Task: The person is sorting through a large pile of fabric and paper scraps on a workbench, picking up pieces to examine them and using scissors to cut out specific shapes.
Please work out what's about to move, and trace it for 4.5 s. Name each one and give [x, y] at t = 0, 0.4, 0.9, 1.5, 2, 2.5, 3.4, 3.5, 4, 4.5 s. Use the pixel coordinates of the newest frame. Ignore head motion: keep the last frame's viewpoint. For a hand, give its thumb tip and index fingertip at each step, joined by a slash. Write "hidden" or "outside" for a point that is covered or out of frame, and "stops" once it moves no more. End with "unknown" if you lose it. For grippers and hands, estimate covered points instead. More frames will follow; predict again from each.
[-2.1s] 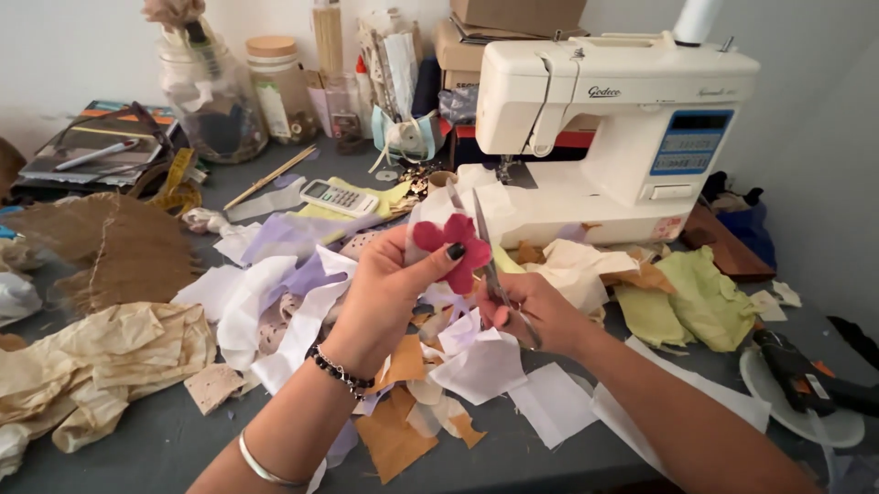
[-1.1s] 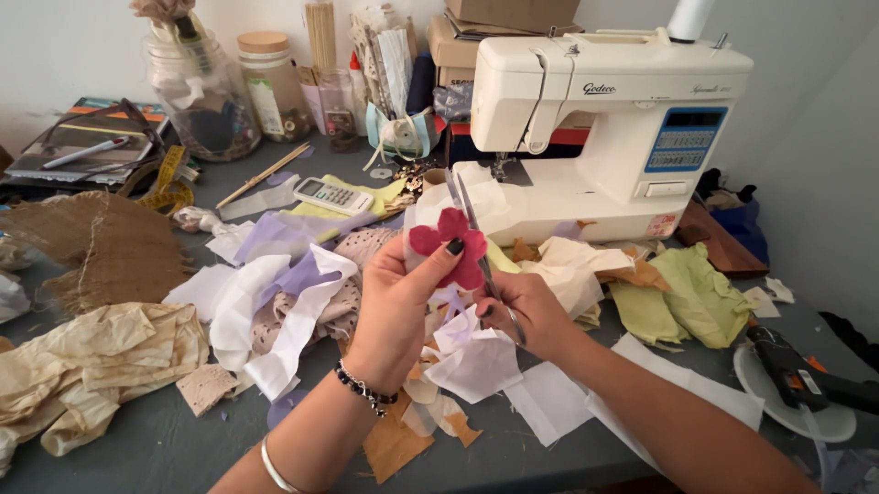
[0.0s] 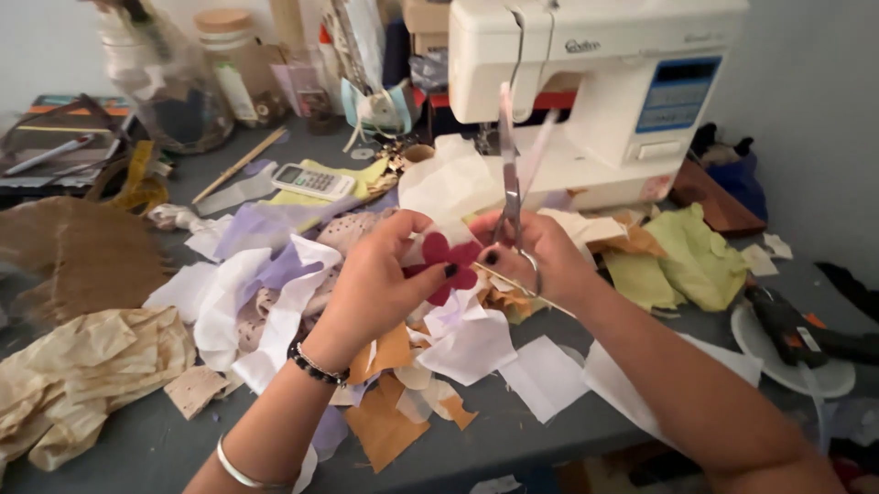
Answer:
silver metal scissors: [512, 203] [509, 214] [532, 210] [487, 232] [489, 227] [486, 230] [472, 231] [472, 231] [487, 227] [509, 207]
dark pink fabric flower: [448, 265] [444, 272] [434, 253] [434, 157] [440, 162] [440, 165] [418, 170] [416, 171] [440, 170] [491, 179]
sheer white fabric flower: [450, 235] [457, 249] [456, 230] [450, 127] [460, 133] [459, 134] [446, 142] [444, 142] [459, 136] [478, 145]
left hand: [452, 279]/[445, 246] [447, 286]/[444, 254] [453, 263]/[442, 272] [442, 177]/[439, 181] [446, 187]/[444, 188] [445, 187]/[442, 188] [424, 198]/[426, 187] [422, 200]/[424, 188] [458, 189]/[459, 189] [531, 175]/[517, 193]
right hand: [479, 256]/[473, 238] [468, 274]/[473, 255] [462, 257]/[460, 243] [476, 267]/[458, 256] [478, 276]/[472, 272] [475, 279]/[479, 282] [461, 289]/[484, 297] [461, 289]/[484, 296] [472, 277]/[487, 291] [501, 252]/[494, 267]

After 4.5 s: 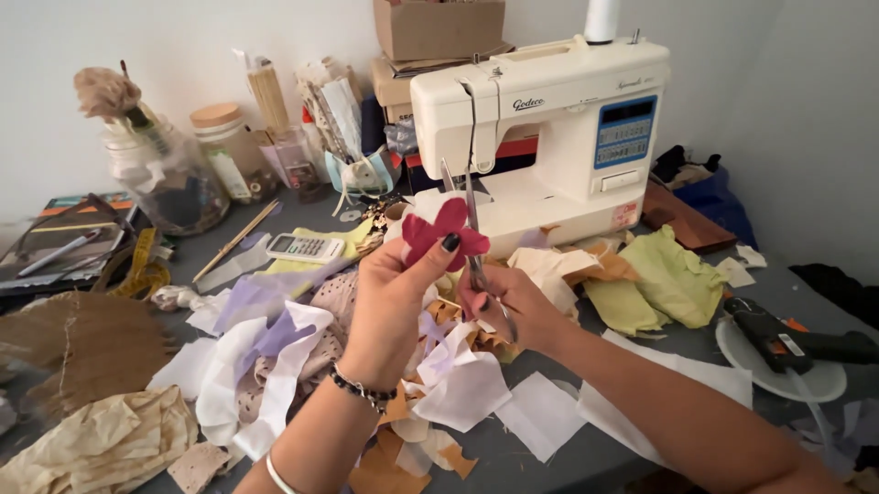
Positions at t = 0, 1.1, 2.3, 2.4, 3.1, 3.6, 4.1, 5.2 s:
silver metal scissors: [475, 254] [473, 251] [469, 250] [466, 249] [453, 267] [456, 276] [461, 282] [464, 284]
dark pink fabric flower: [445, 235] [442, 240] [399, 228] [394, 228] [365, 242] [356, 254] [365, 262] [374, 277]
sheer white fabric flower: [429, 207] [417, 215] [409, 201] [405, 201] [385, 218] [375, 243] [384, 252] [363, 261]
left hand: [478, 227]/[470, 244] [470, 230]/[464, 250] [423, 240]/[416, 240] [408, 246]/[404, 244] [369, 268]/[371, 248] [351, 273]/[353, 260] [356, 278]/[358, 265] [366, 292]/[363, 287]
right hand: [471, 297]/[471, 310] [466, 290]/[469, 313] [457, 301]/[477, 311] [455, 306]/[475, 313] [450, 323]/[482, 321] [462, 327]/[491, 316] [472, 338]/[504, 313] [478, 336]/[514, 309]

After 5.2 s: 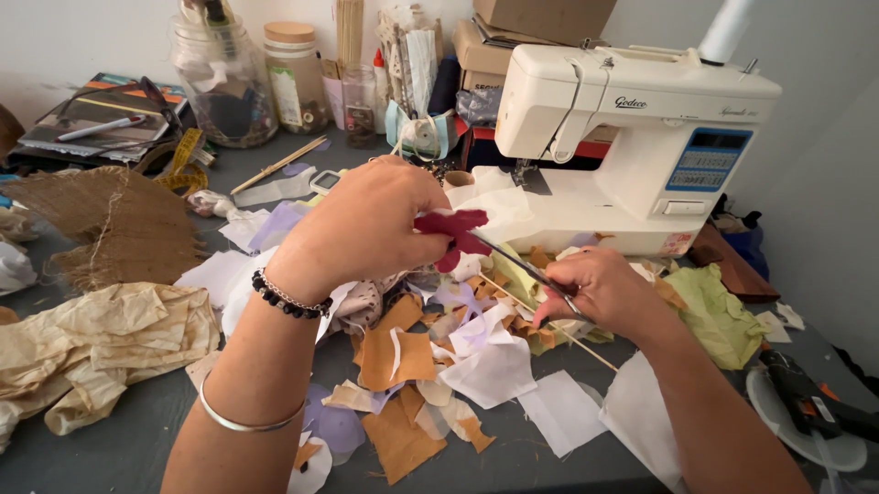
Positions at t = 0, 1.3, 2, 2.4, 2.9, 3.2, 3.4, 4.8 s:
silver metal scissors: [525, 266] [596, 208] [596, 233] [565, 250] [492, 278] [490, 276] [490, 277] [498, 284]
dark pink fabric flower: [455, 233] [512, 221] [538, 263] [499, 281] [470, 288] [474, 286] [473, 288] [449, 298]
sheer white fabric flower: [448, 214] [504, 211] [503, 243] [485, 268] [472, 271] [478, 268] [480, 270] [458, 279]
left hand: [443, 246]/[439, 241] [493, 252]/[490, 244] [499, 252]/[499, 244] [481, 256]/[482, 251] [468, 255]/[468, 254] [470, 255]/[470, 253] [470, 255]/[470, 253] [457, 273]/[462, 267]
right hand: [529, 320]/[567, 305] [564, 256]/[543, 256] [525, 266]/[528, 252] [500, 288]/[503, 278] [487, 328]/[497, 325] [479, 327]/[494, 324] [480, 329]/[497, 328] [494, 336]/[523, 326]

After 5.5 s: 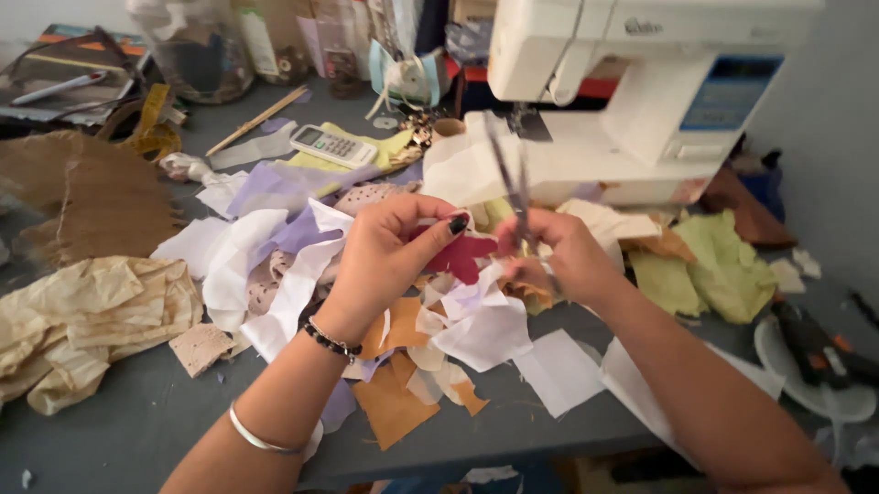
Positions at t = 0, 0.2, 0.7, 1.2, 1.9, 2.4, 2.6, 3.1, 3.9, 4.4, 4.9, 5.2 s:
silver metal scissors: [519, 213] [530, 207] [563, 192] [565, 189] [575, 186] [526, 199] [536, 200] [578, 193] [505, 228] [482, 237] stops
dark pink fabric flower: [456, 251] [464, 253] [468, 233] [472, 231] [480, 223] [479, 268] [461, 285] stops
sheer white fabric flower: [468, 226] [483, 233] [465, 207] [466, 210] [439, 211] [418, 186] [444, 197] [482, 230] [429, 221] [431, 226] stops
left hand: [463, 229]/[467, 219] [470, 233]/[470, 216] [465, 227]/[468, 199] [454, 222]/[454, 198] [408, 196]/[417, 190] [387, 181]/[396, 175] [407, 190]/[415, 183] [433, 219]/[448, 217] [442, 211]/[437, 224] [446, 215]/[442, 231] stops
right hand: [498, 282]/[501, 258] [481, 266]/[491, 245] [493, 236]/[505, 222] [498, 230]/[501, 220] [514, 221]/[511, 203] [499, 252]/[492, 232] [495, 238]/[491, 215] [508, 237]/[510, 222] [501, 268]/[478, 268] [471, 278]/[469, 288] [472, 280]/[476, 290] [473, 278]/[479, 290]

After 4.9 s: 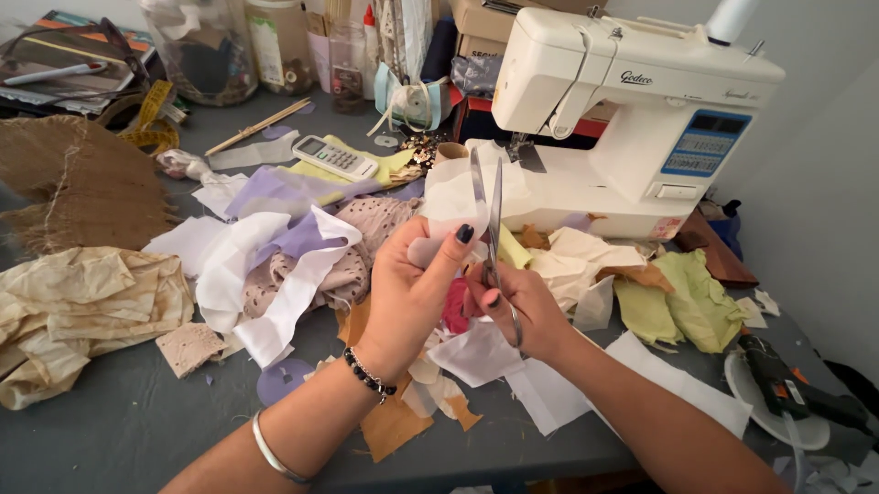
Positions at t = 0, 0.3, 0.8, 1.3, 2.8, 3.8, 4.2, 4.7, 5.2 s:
sheer white fabric flower: [445, 243] [446, 243] [437, 237] [432, 227] [432, 224] [427, 200] [423, 195] [417, 187] [415, 183]
left hand: [462, 230]/[452, 254] [463, 229]/[453, 252] [458, 226]/[448, 245] [454, 219]/[442, 230] [458, 219]/[447, 224] [445, 209]/[434, 209] [439, 206]/[426, 207] [432, 198]/[421, 199] [428, 196]/[421, 192]
right hand: [481, 294]/[478, 306] [480, 293]/[481, 307] [481, 294]/[485, 303] [480, 292]/[488, 301] [482, 296]/[491, 304] [475, 298]/[491, 309] [470, 303]/[489, 312] [467, 305]/[487, 315] [463, 310]/[486, 320]

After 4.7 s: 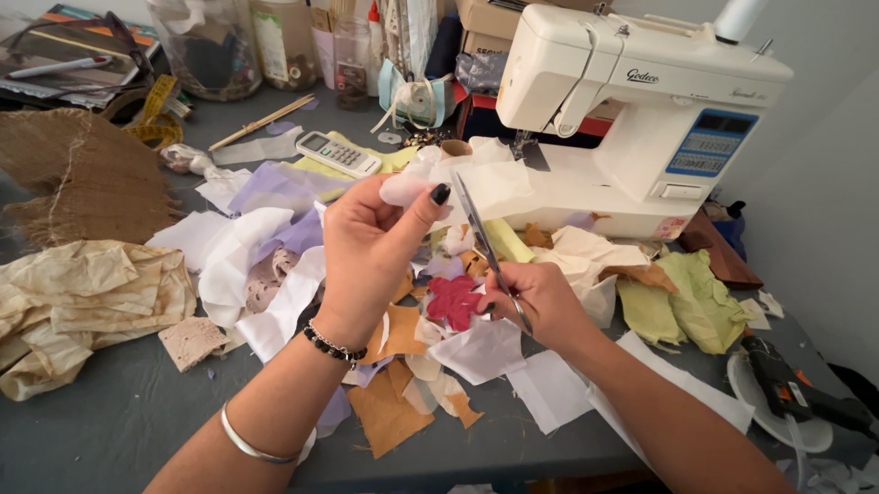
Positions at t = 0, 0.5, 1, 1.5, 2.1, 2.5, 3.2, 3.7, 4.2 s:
silver metal scissors: [488, 250] [484, 251] [487, 257] [573, 226] [556, 230] [560, 231] [555, 236] [511, 250] [503, 269]
sheer white fabric flower: [423, 181] [421, 177] [416, 185] [483, 254] [472, 247] [476, 256] [481, 250] [478, 253] [461, 240]
left hand: [437, 193]/[426, 193] [434, 190]/[426, 186] [433, 181]/[427, 180] [493, 271]/[489, 271] [489, 249]/[483, 249] [487, 270]/[483, 260] [490, 255]/[484, 250] [493, 238]/[480, 255] [475, 233]/[466, 235]
right hand: [471, 300]/[491, 311] [467, 305]/[489, 315] [474, 310]/[488, 317] [504, 264]/[506, 242] [494, 273]/[498, 266] [497, 271]/[501, 261] [492, 275]/[497, 271] [504, 299]/[482, 296] [486, 315]/[485, 304]

